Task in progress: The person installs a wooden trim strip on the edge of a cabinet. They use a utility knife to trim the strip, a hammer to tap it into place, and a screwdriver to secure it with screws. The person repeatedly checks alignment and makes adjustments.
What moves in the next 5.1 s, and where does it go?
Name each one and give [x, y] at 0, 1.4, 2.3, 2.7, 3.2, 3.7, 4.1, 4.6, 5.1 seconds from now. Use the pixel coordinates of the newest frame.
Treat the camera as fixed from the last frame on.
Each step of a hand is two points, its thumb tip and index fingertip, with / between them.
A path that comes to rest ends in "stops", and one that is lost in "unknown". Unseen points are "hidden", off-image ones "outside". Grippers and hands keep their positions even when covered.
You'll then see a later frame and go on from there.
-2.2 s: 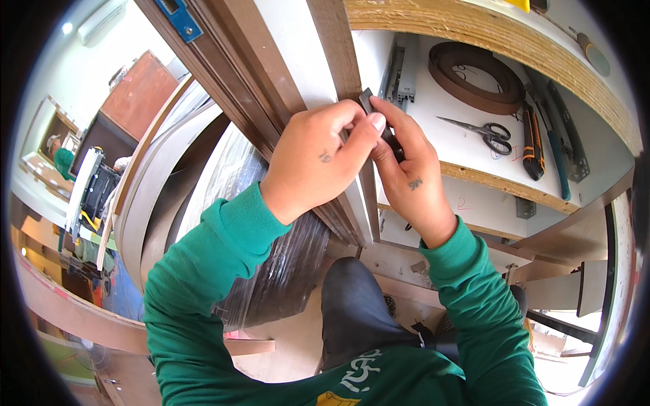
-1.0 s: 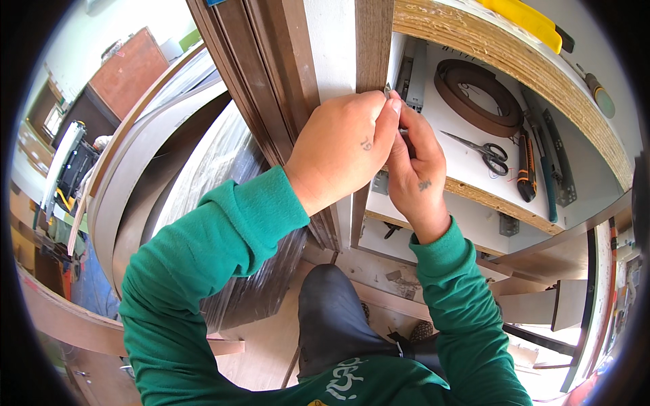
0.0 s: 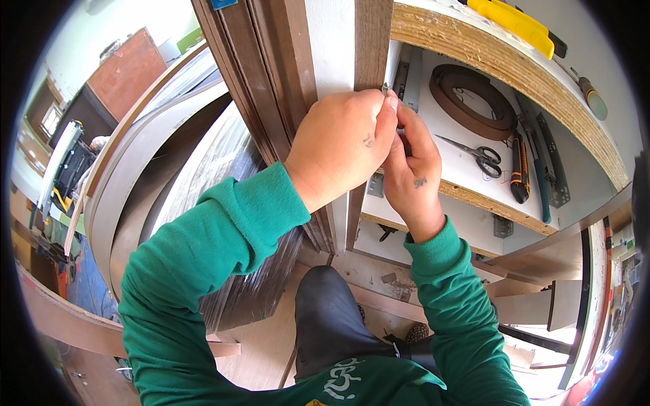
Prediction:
flat dark steel plane blade: [401, 134] [403, 122] [400, 128] [401, 126] [405, 125] [406, 125] [409, 119] [403, 117] [405, 110]
left hand: [395, 103]/[372, 123] [393, 100]/[371, 118] [382, 123]/[373, 122] [392, 98]/[375, 124] [397, 89]/[373, 113] [392, 91]/[374, 115] [395, 82]/[373, 105] [394, 80]/[375, 100] [392, 70]/[375, 87]
right hand: [380, 129]/[385, 101] [387, 120]/[392, 95] [389, 134]/[395, 107] [377, 121]/[382, 93] [382, 114]/[385, 89] [382, 114]/[386, 90] [384, 108]/[387, 83] [380, 105]/[384, 79] [381, 97]/[384, 72]

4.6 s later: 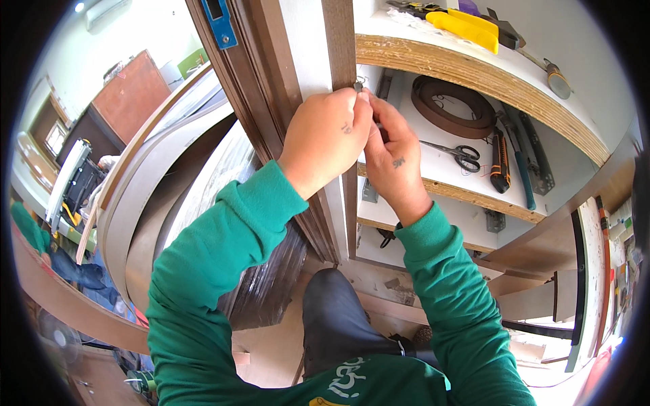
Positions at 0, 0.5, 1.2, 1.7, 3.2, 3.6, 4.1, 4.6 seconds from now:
flat dark steel plane blade: [379, 126] [380, 119] [379, 118] [379, 117] [446, 237] [469, 248] [469, 241] [469, 169]
left hand: [366, 95]/[354, 114] [364, 87]/[354, 102] [361, 85]/[350, 100] [363, 83]/[352, 98] [377, 77]/[366, 77] [369, 100]/[349, 108] [373, 78]/[363, 89] [364, 85]/[359, 96]
right hand: [359, 117]/[362, 95] [359, 110]/[361, 89] [357, 108]/[360, 85] [359, 106]/[360, 85] [457, 217]/[433, 208] [485, 228]/[465, 223] [492, 203]/[466, 204] [476, 154]/[448, 147]

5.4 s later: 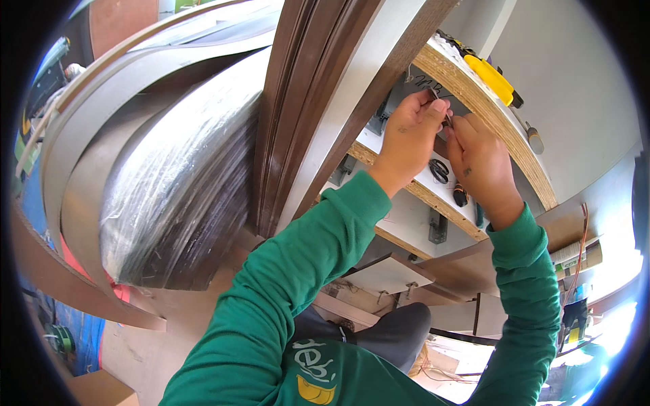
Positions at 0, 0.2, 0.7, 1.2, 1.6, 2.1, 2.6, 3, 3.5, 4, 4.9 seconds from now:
flat dark steel plane blade: [447, 116] [450, 108] [448, 95] [447, 92] [445, 90] [438, 90] [501, 147] [513, 149] [399, 265] [367, 301] [350, 301]
left hand: [440, 101]/[442, 95] [440, 91]/[447, 83] [436, 78]/[438, 97] [437, 77]/[435, 99] [435, 72]/[434, 98] [433, 77]/[438, 90] [406, 84]/[406, 67] [401, 61]/[423, 48] [387, 127]/[405, 98] [299, 238]/[308, 212] [291, 246]/[278, 237]
right hand: [447, 137]/[452, 132] [459, 123]/[466, 124] [451, 104]/[462, 108] [448, 101]/[459, 106] [446, 100]/[454, 104] [444, 105]/[451, 106] [499, 158]/[518, 179] [507, 164]/[522, 194] [407, 257]/[395, 257] [362, 291]/[357, 295] [345, 306]/[348, 305]

